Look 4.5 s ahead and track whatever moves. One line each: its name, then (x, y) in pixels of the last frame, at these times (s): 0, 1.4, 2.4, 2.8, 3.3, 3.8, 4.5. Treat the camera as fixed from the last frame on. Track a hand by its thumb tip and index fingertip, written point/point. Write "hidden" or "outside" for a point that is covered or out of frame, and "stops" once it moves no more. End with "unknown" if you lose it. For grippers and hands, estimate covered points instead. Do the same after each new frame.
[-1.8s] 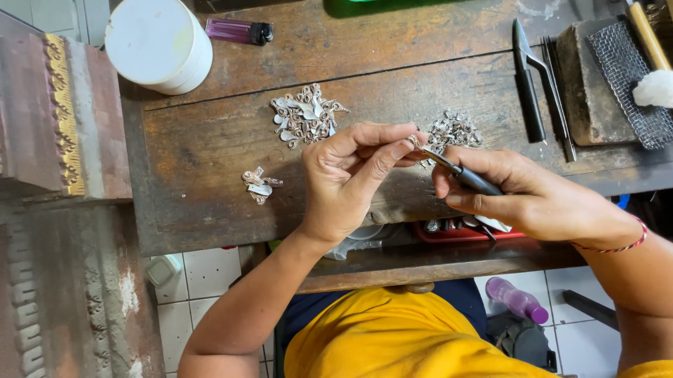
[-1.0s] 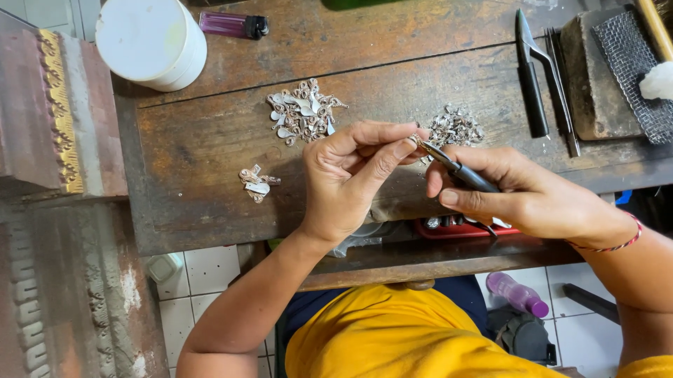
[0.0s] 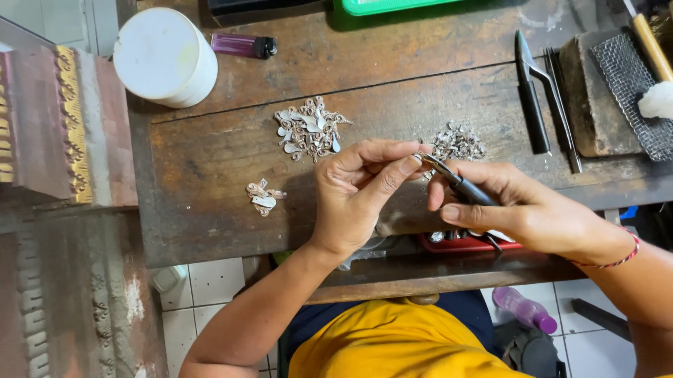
black-handled pliers: (462, 185) (459, 163) (454, 166) (454, 169) (453, 166) (450, 168) (455, 175)
small silver hook jewelry piece: (419, 156) (408, 146) (411, 153) stops
left hand: (413, 165)/(417, 152) (404, 149)/(411, 136) (411, 164)/(415, 152) (414, 163)/(420, 147) (405, 159)/(412, 150) (410, 162)/(414, 149) (410, 164)/(417, 150)
right hand: (440, 214)/(436, 214) (471, 155)/(443, 137) (474, 148)/(437, 137) (477, 160)/(439, 138) (468, 152)/(436, 132) (473, 151)/(432, 137) (469, 168)/(430, 144)

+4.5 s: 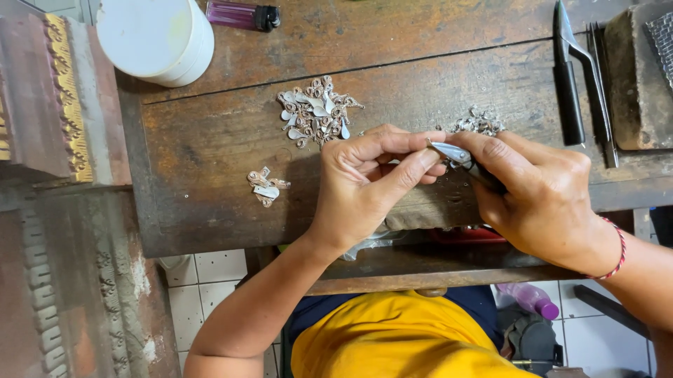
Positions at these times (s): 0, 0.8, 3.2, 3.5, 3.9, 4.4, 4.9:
black-handled pliers: (476, 170) (484, 180) (490, 164) (493, 153) (494, 163) (488, 141) (471, 157)
small silver hook jewelry piece: (429, 144) (430, 131) (427, 161) hidden hidden hidden (425, 141)
left hand: (429, 159)/(439, 144) (422, 148)/(432, 123) (418, 196)/(421, 165) (423, 186)/(421, 175) (375, 169)/(383, 163) (413, 131)/(412, 125) (420, 138)/(417, 127)
right hand: (493, 163)/(450, 135) (461, 187)/(446, 143) (498, 155)/(470, 139) (519, 148)/(471, 131) (527, 155)/(473, 135) (497, 139)/(475, 112) (489, 143)/(457, 122)

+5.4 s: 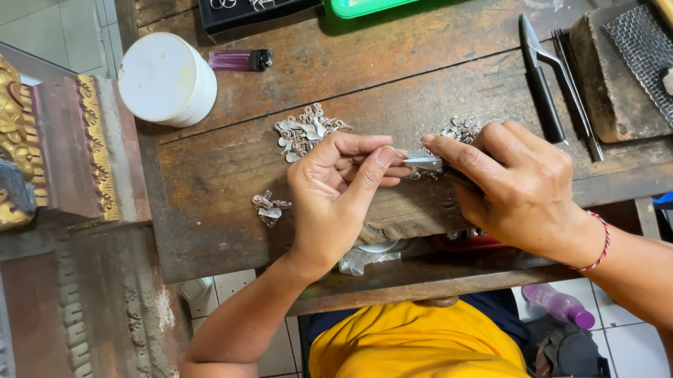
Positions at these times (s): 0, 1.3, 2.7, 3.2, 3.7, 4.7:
black-handled pliers: (448, 170) (449, 179) (447, 179) (445, 180) (444, 180) (490, 153)
small silver hook jewelry piece: (401, 156) (403, 159) (404, 161) (405, 161) (405, 160) (358, 124)
left hand: (390, 156)/(391, 146) (396, 157)/(396, 148) (401, 162)/(400, 155) (400, 162)/(400, 154) (400, 162)/(400, 153) (361, 139)/(347, 120)
right hand: (463, 153)/(429, 138) (460, 171)/(429, 150) (468, 165)/(432, 149) (464, 168)/(432, 150) (464, 173)/(434, 153) (492, 147)/(469, 126)

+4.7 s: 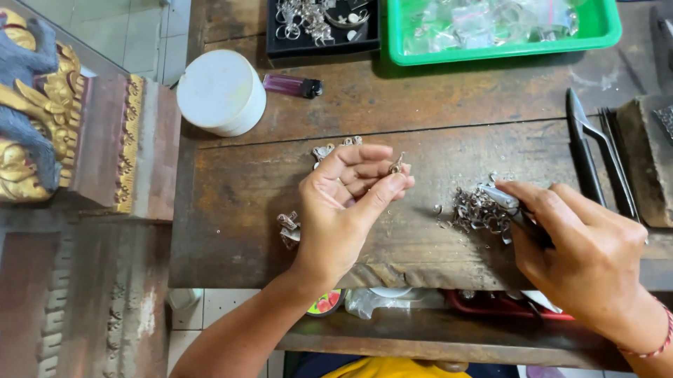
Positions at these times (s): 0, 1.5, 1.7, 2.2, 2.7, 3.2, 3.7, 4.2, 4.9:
black-handled pliers: (523, 216) (518, 205) (516, 208) (514, 207) (510, 207) (510, 208) (514, 211) (575, 219) (568, 272)
small silver hook jewelry piece: (397, 165) (402, 168) (401, 168) (405, 162) (411, 164) (411, 175) (415, 181) (430, 190) (453, 242)
left hand: (399, 180)/(388, 160) (409, 187)/(401, 167) (405, 182)/(400, 160) (392, 174)/(411, 159) (399, 178)/(415, 160) (415, 193)/(410, 174) (419, 197)/(415, 180) (427, 204)/(433, 177) (449, 250)/(456, 229)
right hand: (524, 210)/(504, 185) (509, 200)/(499, 180) (508, 200)/(499, 180) (513, 205)/(499, 183) (513, 210)/(498, 184) (506, 211)/(497, 187) (510, 210)/(497, 185) (525, 256)/(519, 212) (516, 292)/(508, 250)

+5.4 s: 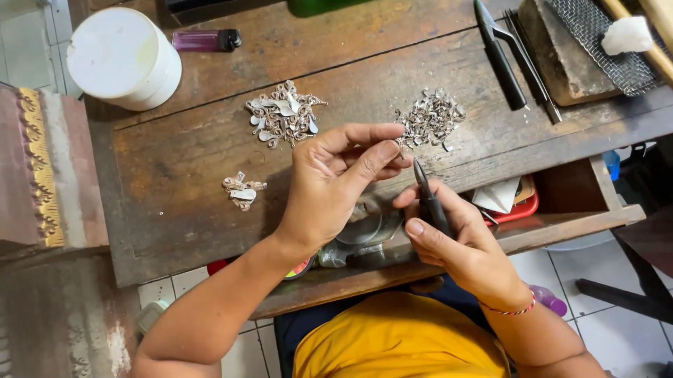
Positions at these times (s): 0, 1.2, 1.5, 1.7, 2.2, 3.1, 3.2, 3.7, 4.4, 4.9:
black-handled pliers: (430, 206) (428, 209) (427, 208) (429, 209) (426, 209) (427, 205) (426, 205) (473, 102) (420, 132) (423, 132)
small silver hook jewelry piece: (401, 150) (409, 157) (407, 156) (409, 157) (406, 155) (406, 154) (405, 153) (363, 114) (368, 116) (364, 111)
left hand: (393, 150)/(401, 133) (402, 162)/(407, 145) (400, 161)/(406, 145) (402, 163)/(407, 148) (400, 160)/(403, 147) (397, 160)/(401, 146) (397, 158)/(400, 143) (356, 124)/(362, 104) (366, 128)/(373, 109) (362, 127)/(370, 112)
right hand: (411, 225)/(399, 207) (406, 225)/(399, 215) (405, 225)/(398, 215) (407, 224)/(398, 213) (405, 222)/(396, 213) (405, 221)/(395, 213) (404, 221)/(394, 212) (448, 100)/(440, 75) (430, 116)/(399, 98) (434, 120)/(403, 96)

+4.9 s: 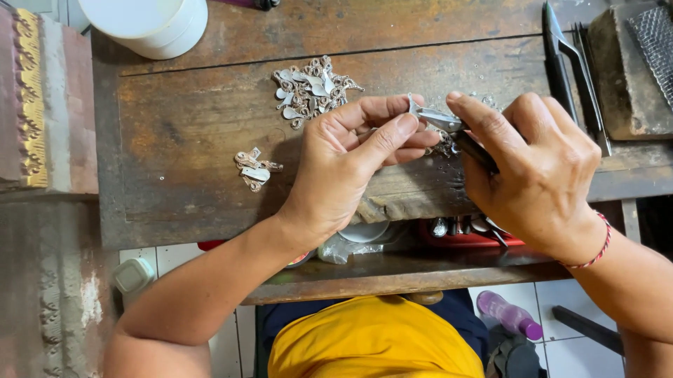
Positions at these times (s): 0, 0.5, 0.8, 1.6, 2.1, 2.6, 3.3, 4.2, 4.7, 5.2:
black-handled pliers: (467, 140) (463, 139) (466, 143) (466, 145) (463, 147) (462, 147) (479, 147) (492, 137) (472, 147) (469, 145)
small silver hook jewelry piece: (411, 106) (415, 111) (416, 117) (416, 117) (416, 119) (415, 115) (416, 108) (438, 133) (418, 117) (417, 117)
left hand: (411, 124)/(421, 108) (416, 127)/(424, 111) (416, 129)/(429, 110) (416, 133)/(426, 114) (417, 131)/(427, 113) (418, 127)/(427, 111) (415, 124)/(421, 105) (432, 145)/(445, 129) (419, 128)/(429, 110) (422, 134)/(430, 116)
right hand: (481, 130)/(455, 97) (474, 131)/(450, 100) (475, 129)/(449, 103) (482, 136)/(449, 106) (478, 144)/(449, 113) (469, 152)/(450, 118) (470, 150)/(461, 104) (481, 144)/(481, 124) (478, 138)/(459, 117) (480, 135)/(459, 111)

